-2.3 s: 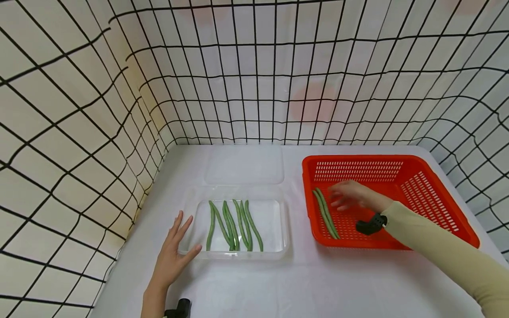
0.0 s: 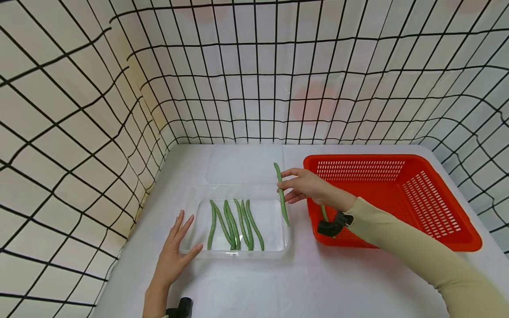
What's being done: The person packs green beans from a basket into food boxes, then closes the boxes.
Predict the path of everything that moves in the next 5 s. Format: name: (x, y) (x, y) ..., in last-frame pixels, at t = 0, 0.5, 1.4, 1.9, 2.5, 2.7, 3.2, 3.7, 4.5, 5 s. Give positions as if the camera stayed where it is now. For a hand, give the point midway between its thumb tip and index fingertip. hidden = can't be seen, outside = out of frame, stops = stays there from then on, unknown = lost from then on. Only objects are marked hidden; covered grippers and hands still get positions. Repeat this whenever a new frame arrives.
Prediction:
green bean: (282, 193) (251, 224) stops
green bean: (324, 213) (324, 213) (324, 213) (324, 213) (320, 213) (320, 212) (328, 197) (297, 196) (257, 223) (257, 223)
right hand: (282, 181) (270, 190) (330, 188) (325, 195) (316, 200) (318, 197) (327, 177) (298, 175) (270, 194) (278, 183)

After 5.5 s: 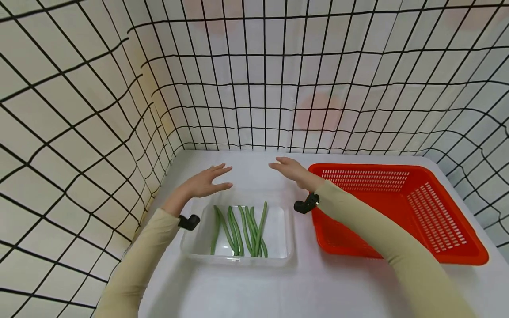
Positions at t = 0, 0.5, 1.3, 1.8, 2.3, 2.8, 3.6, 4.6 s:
translucent plastic lid: (249, 170) (249, 170) (250, 172) (245, 157) (241, 154) (242, 176) (239, 230) (238, 224)
left hand: (235, 177) (242, 176) (237, 176) (213, 161) (187, 146) (202, 172) (201, 241) (206, 233)
right hand: (277, 162) (269, 176) (272, 173) (283, 154) (295, 143) (289, 164) (275, 240) (273, 240)

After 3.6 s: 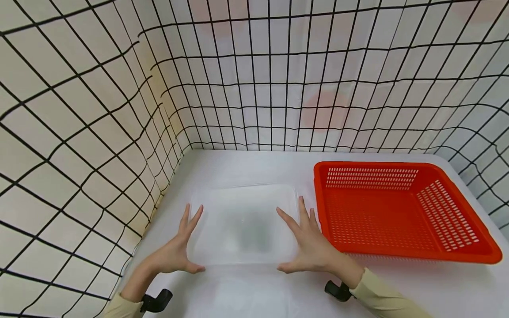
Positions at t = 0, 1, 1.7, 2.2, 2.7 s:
translucent plastic lid: (243, 224) (243, 220) (245, 215) (245, 213) (246, 209)
clear plastic food box: (243, 233) (243, 233) (245, 220) (245, 217) (246, 213)
left hand: (207, 236) (213, 229) (214, 222) (214, 225) (215, 221)
right hand: (280, 237) (278, 236) (280, 230) (279, 225) (279, 223)

